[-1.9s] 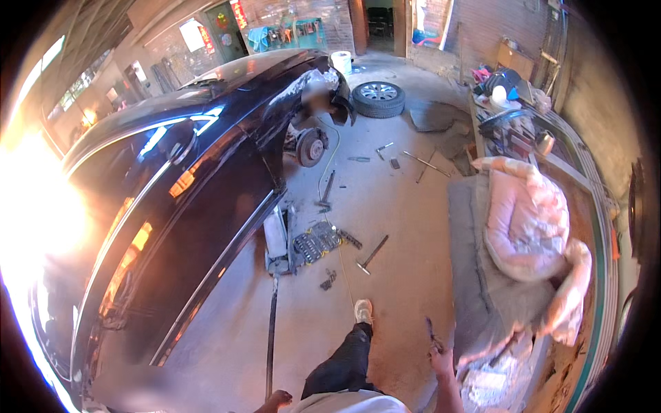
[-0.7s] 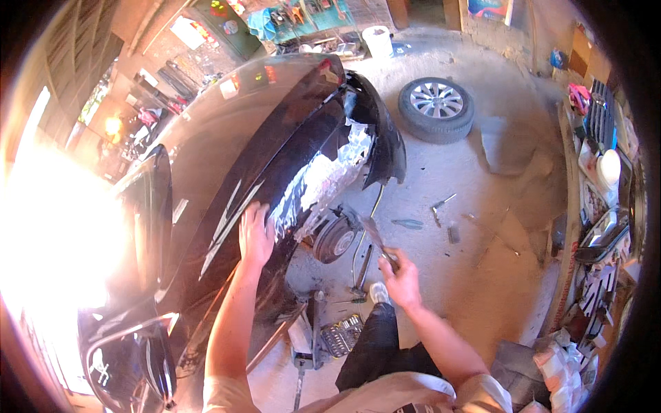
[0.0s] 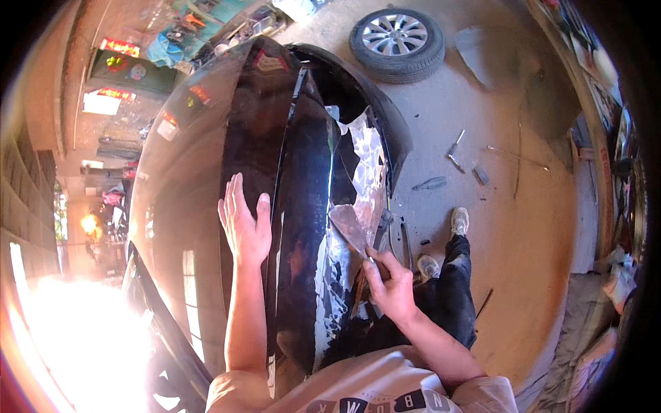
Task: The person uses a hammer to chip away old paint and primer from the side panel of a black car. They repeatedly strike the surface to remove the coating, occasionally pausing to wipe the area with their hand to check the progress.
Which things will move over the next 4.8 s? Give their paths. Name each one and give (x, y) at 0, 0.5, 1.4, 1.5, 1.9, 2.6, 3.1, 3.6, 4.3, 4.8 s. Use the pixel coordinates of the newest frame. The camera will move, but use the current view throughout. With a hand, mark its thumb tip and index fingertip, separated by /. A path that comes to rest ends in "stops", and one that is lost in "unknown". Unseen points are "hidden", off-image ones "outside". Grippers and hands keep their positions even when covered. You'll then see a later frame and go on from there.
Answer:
metal scraper with wooden handle: (362, 249) (365, 259) (393, 247) (390, 234) (384, 220) (380, 164) (366, 187) (375, 231) (366, 217) (363, 206)
right hand: (368, 266)/(371, 254) (371, 276)/(372, 263) (396, 263)/(399, 254) (397, 253)/(399, 242) (391, 238)/(394, 226) (389, 183)/(385, 179) (371, 206)/(375, 196) (383, 246)/(383, 234) (378, 228)/(378, 218) (377, 226)/(378, 213)

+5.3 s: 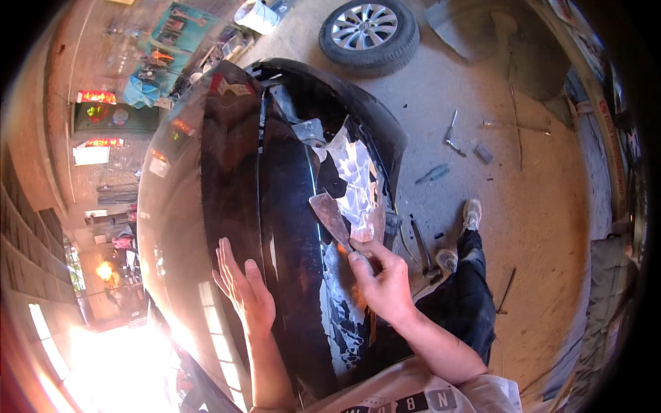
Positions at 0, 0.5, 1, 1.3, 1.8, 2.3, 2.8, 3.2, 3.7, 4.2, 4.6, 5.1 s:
metal scraper with wooden handle: (344, 239) (332, 227) (369, 184) (367, 225) (378, 232) (381, 236) (377, 221) (377, 193) (376, 158) (358, 130) (372, 167) (369, 166)
right hand: (354, 258)/(355, 248) (341, 249)/(339, 231) (376, 200)/(372, 184) (384, 250)/(379, 228) (391, 255)/(387, 234) (392, 258)/(389, 245) (388, 244)/(385, 230) (388, 209)/(386, 198) (385, 166)/(383, 163) (364, 142)/(362, 136) (388, 189)/(383, 182) (381, 174)/(377, 175)

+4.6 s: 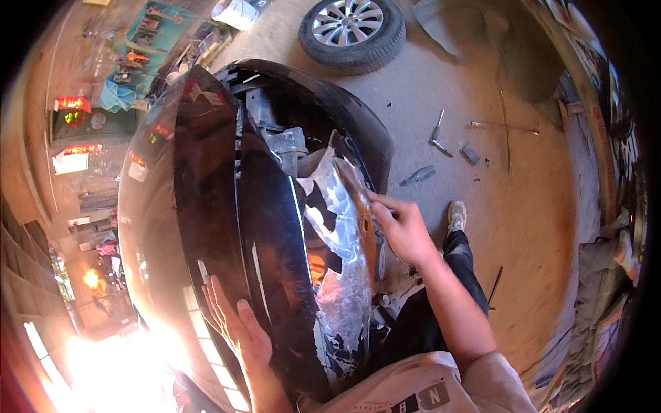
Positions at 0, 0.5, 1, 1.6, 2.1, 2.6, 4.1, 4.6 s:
metal scraper with wooden handle: (362, 190) (358, 187) (378, 220) (368, 252) (371, 254) (370, 245) (368, 233) (369, 224)
right hand: (379, 215)/(373, 204) (371, 197)/(366, 195) (389, 237)/(386, 221) (382, 275)/(376, 256) (379, 278)/(375, 259) (378, 268)/(375, 250) (382, 250)/(375, 230) (385, 246)/(377, 226)

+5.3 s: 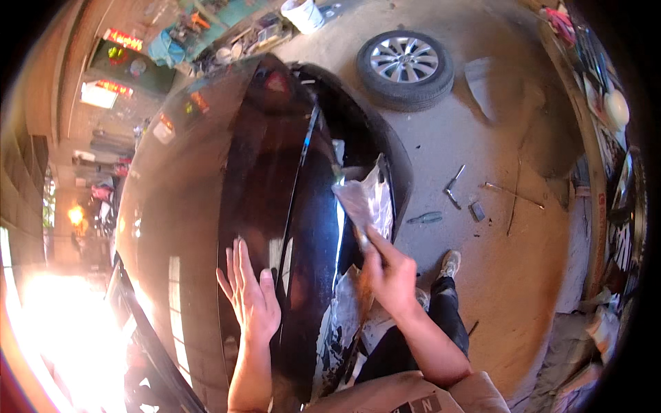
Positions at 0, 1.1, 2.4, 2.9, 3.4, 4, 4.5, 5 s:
metal scraper with wooden handle: (365, 226) (380, 238) (384, 212) (404, 196) (393, 204) (381, 221) (397, 217) (387, 217)
left hand: (266, 269)/(241, 240) (266, 267)/(242, 239) (240, 288)/(211, 275) (230, 289)/(203, 285) (227, 286)/(201, 284) (229, 284)/(202, 280) stops
right hand: (370, 249)/(370, 227) (385, 259)/(385, 237) (404, 229)/(389, 210) (419, 209)/(407, 190) (408, 218)/(396, 201) (400, 233)/(387, 218) (414, 227)/(401, 212) (405, 224)/(392, 216)

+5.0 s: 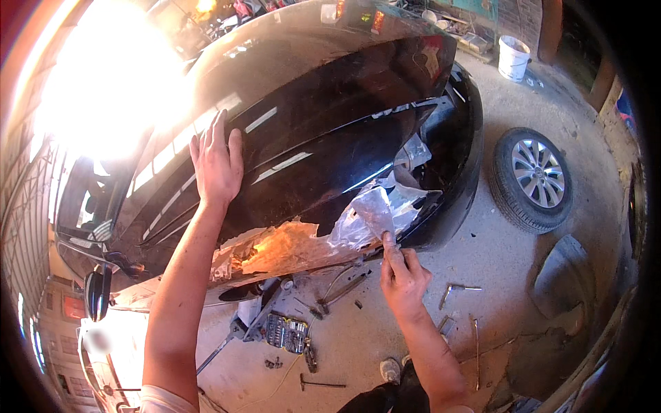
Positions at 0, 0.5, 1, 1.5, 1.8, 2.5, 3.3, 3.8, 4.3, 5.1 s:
metal scraper with wooden handle: (385, 231) (389, 231) (406, 242) (413, 216) (416, 212) (396, 213) (392, 189) (395, 196) (437, 197) (340, 230)
left hand: (234, 133)/(221, 112) (234, 133)/(220, 112) (232, 134)/(221, 114) (234, 142)/(226, 117) (294, 123)/(287, 86) (369, 107)/(378, 72) (377, 107)/(381, 72) (381, 110)/(382, 72) unknown
right hand: (391, 254)/(389, 235) (397, 254)/(396, 231) (415, 254)/(417, 242) (435, 201)/(446, 191) (479, 189)/(473, 188) (453, 202)/(436, 221) (429, 166)/(414, 190) (452, 176)/(433, 204) (487, 189)/(471, 211) (399, 226)/(386, 241)

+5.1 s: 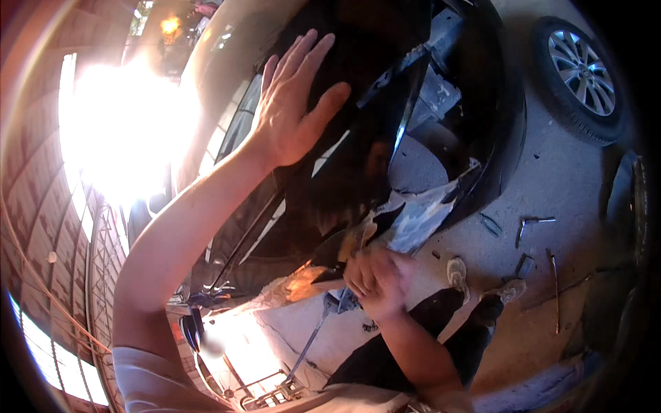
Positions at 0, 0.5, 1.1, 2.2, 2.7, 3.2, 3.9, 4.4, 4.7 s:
metal scraper with wooden handle: (343, 282) (395, 250) (374, 269) (357, 267) (429, 274) (368, 267) (367, 272) (414, 262) (433, 274)
right hand: (415, 255)/(402, 275) (504, 216)/(479, 254) (481, 271)/(449, 302) (418, 305)/(429, 306) (468, 283)/(456, 310) (448, 266)/(442, 290) (444, 309)/(447, 313) (521, 269)/(483, 306) (507, 289)/(471, 325)

